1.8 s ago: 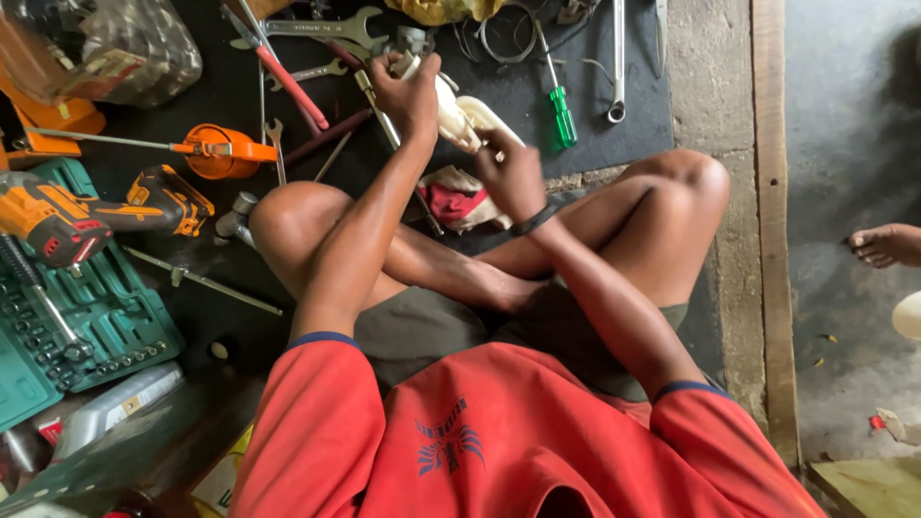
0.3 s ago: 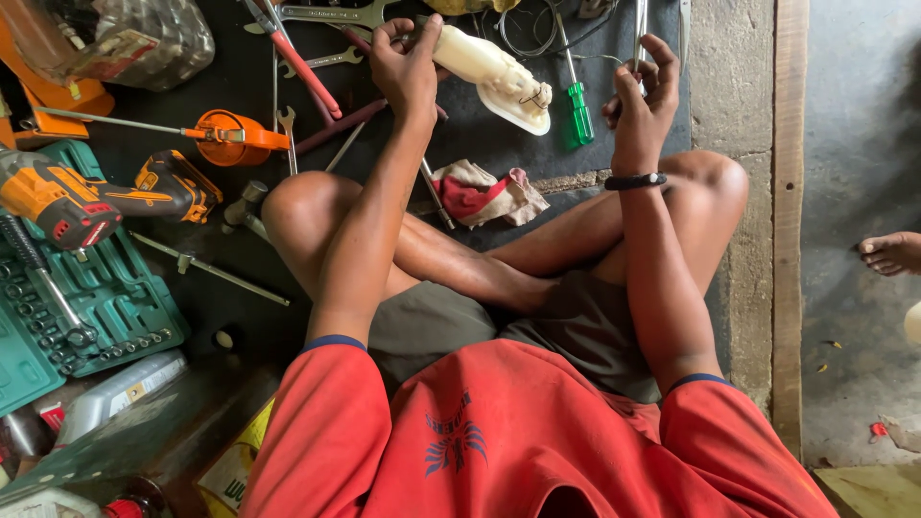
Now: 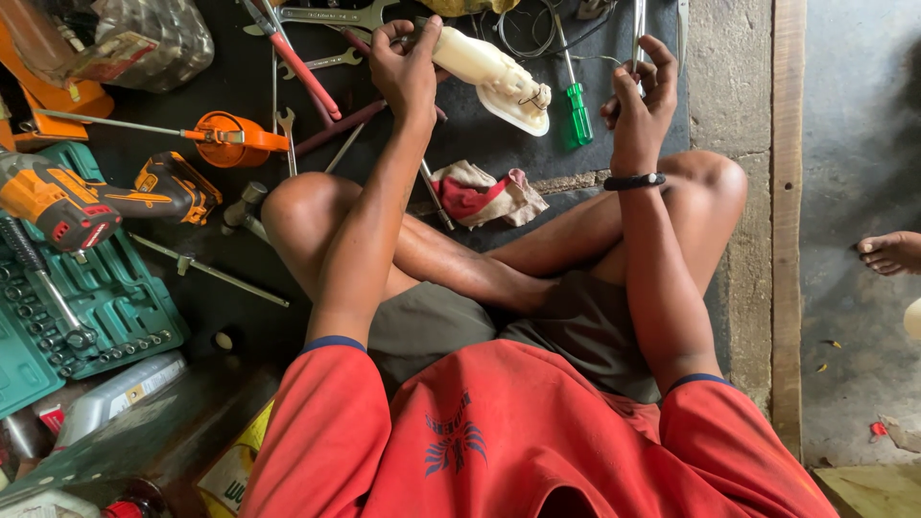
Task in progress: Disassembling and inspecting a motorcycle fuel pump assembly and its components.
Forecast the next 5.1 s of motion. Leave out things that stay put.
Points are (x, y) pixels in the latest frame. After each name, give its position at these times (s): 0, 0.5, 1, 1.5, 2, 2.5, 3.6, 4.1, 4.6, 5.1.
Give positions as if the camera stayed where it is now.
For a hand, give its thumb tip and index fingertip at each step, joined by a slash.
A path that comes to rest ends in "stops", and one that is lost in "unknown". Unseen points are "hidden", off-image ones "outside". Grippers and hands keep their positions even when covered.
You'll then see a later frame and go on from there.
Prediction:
cream plastic fuel pump housing: (497, 79) (502, 77) (526, 59) (505, 70) (532, 77) (530, 113) (487, 109) (493, 107) stops
small cream plastic pump cover: (458, 50) (461, 50) (474, 41) (487, 32) (500, 23) (501, 53) (475, 47) (466, 42) stops
small red-handled screwdriver: (639, 82) (639, 80) (597, 82) (573, 46) (542, 99) (505, 162) hidden hidden (517, 134) (508, 136)
left hand: (433, 16)/(415, 25) (439, 16)/(424, 17) (478, 31)/(472, 29) (469, 33)/(461, 33) (444, 7)/(458, 25) (456, 32)/(511, 24) (469, 25)/(482, 27) (482, 25)/(490, 38) stops
right hand: (621, 72)/(647, 38) (622, 73)/(646, 39) (585, 87)/(599, 56) (531, 116)/(558, 68) (561, 119)/(555, 106) (597, 139)/(525, 161) (516, 154)/(510, 143) (543, 132)/(533, 118) (525, 138)/(517, 127) (517, 140)/(510, 129)

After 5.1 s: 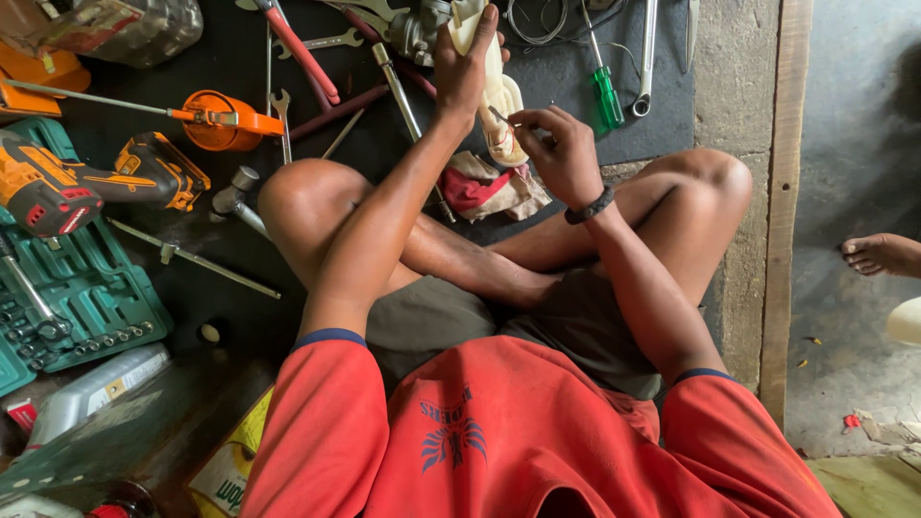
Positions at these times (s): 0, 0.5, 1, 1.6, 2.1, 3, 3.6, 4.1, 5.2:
small cream plastic pump cover: (466, 26) (453, 31) (460, 33) (448, 36) (433, 43) (439, 42) (434, 42) (439, 43) (441, 36)
small red-handled screwdriver: (511, 124) (494, 124) (491, 126) (495, 125) (490, 127) (485, 126) (487, 122) (500, 128) (515, 125)
left hand: (493, 11)/(494, 24) (475, 14)/(473, 13) (477, 19)/(481, 21) (465, 18)/(469, 26) (441, 24)/(446, 24) (446, 26)/(461, 31) (442, 29)/(450, 24) (443, 40)/(431, 26) (453, 17)/(462, 22)
right hand: (519, 128)/(513, 117) (502, 131)/(499, 121) (496, 137)/(494, 122) (503, 133)/(502, 122) (500, 135)/(495, 124) (496, 131)/(490, 120) (494, 131)/(492, 119) (500, 132)/(500, 119) (520, 129)/(512, 107)

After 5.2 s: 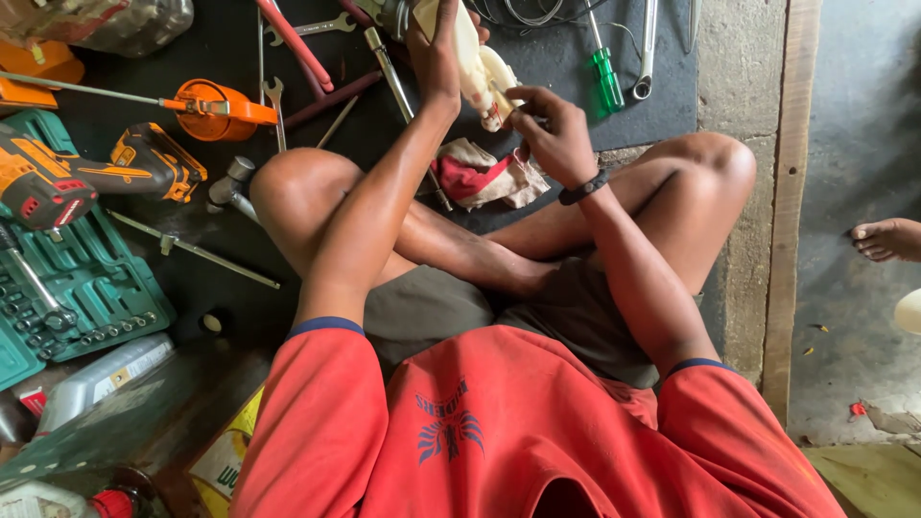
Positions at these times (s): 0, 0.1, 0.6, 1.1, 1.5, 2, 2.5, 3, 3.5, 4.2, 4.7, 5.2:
cream plastic fuel pump housing: (481, 75) (481, 74) (478, 68) (480, 72) (499, 68) (500, 81) (507, 82) (507, 87) (509, 87) (500, 85) (500, 85) (505, 78)
small cream plastic pump cover: (436, 17) (437, 16) (430, 21) (432, 20) (484, 15) (485, 16) (481, 21) (480, 30) (483, 29) (470, 29) (471, 30) (478, 29)
left hand: outside/(457, 2) outside/(454, 2) outside/(437, 2) outside/(451, 3) (470, 13)/(503, 13) (475, 29)/(490, 16) (475, 43)/(485, 31) (478, 58)/(483, 41) (479, 57)/(485, 41) (463, 53)/(470, 38) (464, 53)/(474, 41) (475, 56)/(484, 44)
right hand: (518, 114)/(510, 91) (513, 113)/(502, 97) (506, 105)/(496, 90) (508, 107)/(498, 94) (533, 99)/(520, 85) (531, 102)/(518, 88) (532, 110)/(520, 97) (527, 116)/(518, 103) (532, 108)/(528, 93) (519, 117)/(511, 103) stops

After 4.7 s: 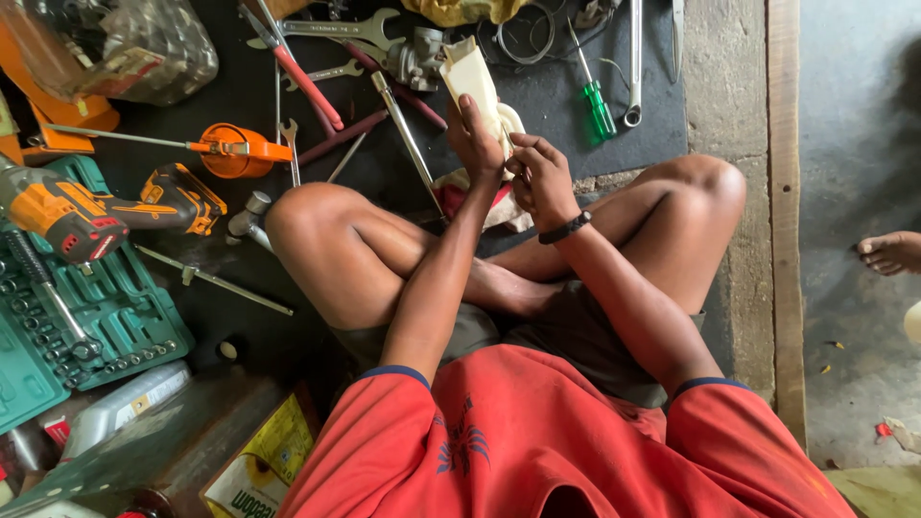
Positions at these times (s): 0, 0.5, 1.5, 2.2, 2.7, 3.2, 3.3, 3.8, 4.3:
cream plastic fuel pump housing: (498, 124) (502, 118) (503, 128) (481, 138) (485, 147) (502, 151) (509, 160) (528, 182) (550, 164)
small cream plastic pump cover: (469, 76) (475, 75) (479, 78) (459, 52) (483, 63) (515, 76) (549, 100) (551, 125) (574, 130)
left hand: (463, 98)/(472, 84) (473, 100)/(482, 87) (474, 99)/(485, 84) (390, 76)/(481, 68) (390, 94)/(511, 85) (422, 87)/(517, 61) (516, 127)/(506, 69) (564, 187)/(532, 169) (580, 182)/(564, 141)
right hand: (522, 151)/(513, 139) (519, 148)/(514, 139) (525, 152)/(524, 142) (539, 117)/(544, 100) (543, 107)/(553, 94) (558, 96)/(549, 86) (598, 96)/(535, 81) (564, 85)/(556, 81) (588, 87)/(589, 81)

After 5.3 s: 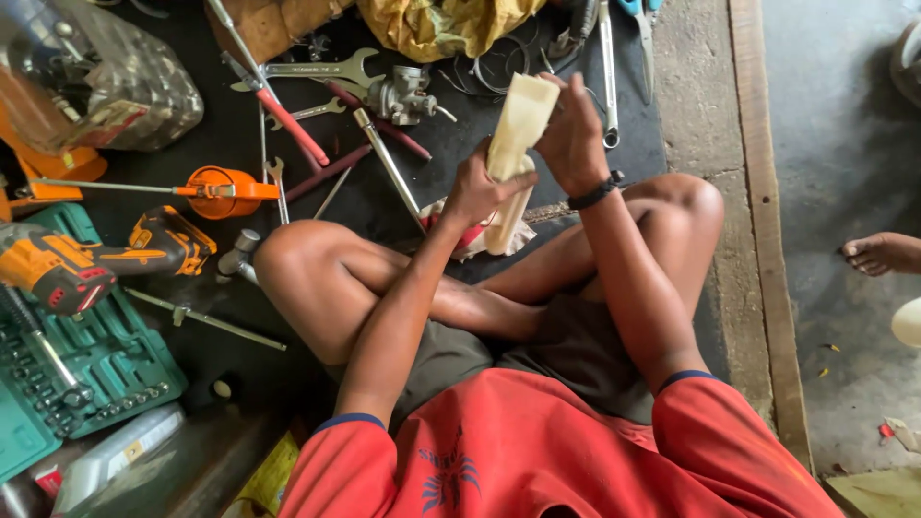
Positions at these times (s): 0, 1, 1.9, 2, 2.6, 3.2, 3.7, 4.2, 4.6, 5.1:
cream plastic fuel pump housing: (511, 176) (519, 186) (522, 183) (522, 184) (522, 180) (523, 180) (523, 178) (523, 175) (435, 144) (455, 149)
small cream plastic pump cover: (527, 112) (535, 136) (529, 137) (530, 138) (525, 136) (526, 136) (525, 134) (531, 130) (495, 140) (473, 154)
left hand: (537, 181)/(518, 153) (547, 184)/(528, 152) (552, 189)/(532, 158) (551, 184)/(531, 156) (550, 187)/(534, 156) (550, 187)/(538, 152) (549, 187)/(539, 149) (548, 181)/(531, 142) (461, 164)/(446, 127) (470, 177)/(462, 131)
right hand: (574, 80)/(536, 80) (552, 87)/(547, 92) (550, 86)/(550, 91) (542, 86)/(544, 95) (538, 86)/(547, 91) (532, 90)/(545, 95) (531, 86)/(545, 92) (536, 79)/(547, 83) (491, 174)/(500, 109) (489, 171)/(483, 126)

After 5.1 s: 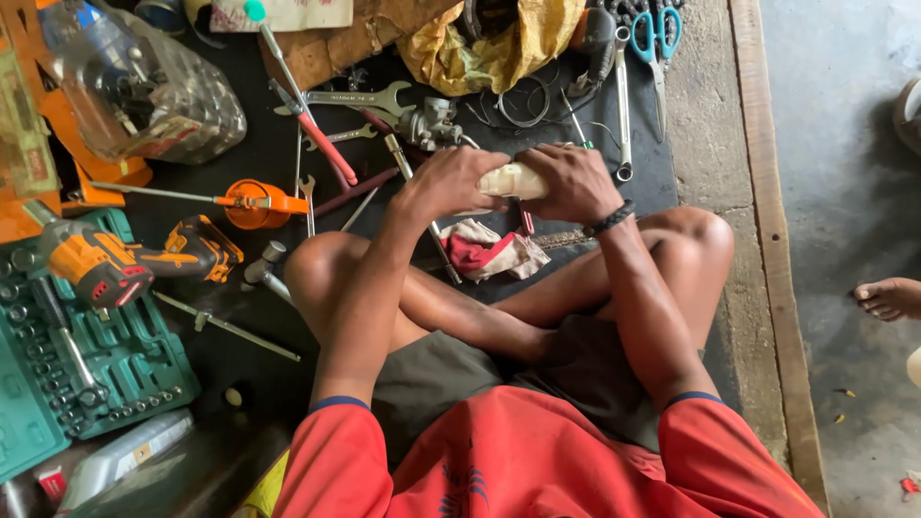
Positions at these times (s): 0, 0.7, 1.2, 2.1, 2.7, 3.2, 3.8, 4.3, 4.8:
cream plastic fuel pump housing: (492, 181) (440, 138) (441, 140) (489, 169) (484, 165) (471, 135) (469, 144) (445, 129) (486, 131)
small cream plastic pump cover: (528, 181) (577, 142) (533, 171) stops
small red-handled screwdriver: (525, 219) (525, 219) (525, 219) (525, 219) (525, 219) (525, 219) (525, 219) (510, 178) (519, 163)
left hand: (505, 207)/(500, 166) (461, 160)/(436, 115) (388, 116)/(458, 105) (506, 188)/(493, 141) (495, 186)/(491, 141) (498, 152)/(460, 110) (454, 142)/(476, 125) (480, 122)/(447, 113) (520, 141)/(482, 121)
right hand: (524, 203)/(521, 161) (540, 165)/(569, 120) (536, 164)/(562, 131) (566, 153)/(566, 125) (568, 146)/(562, 128) (536, 187)/(553, 189) (531, 201)/(543, 194) (515, 197)/(530, 201) (538, 180)/(533, 164)

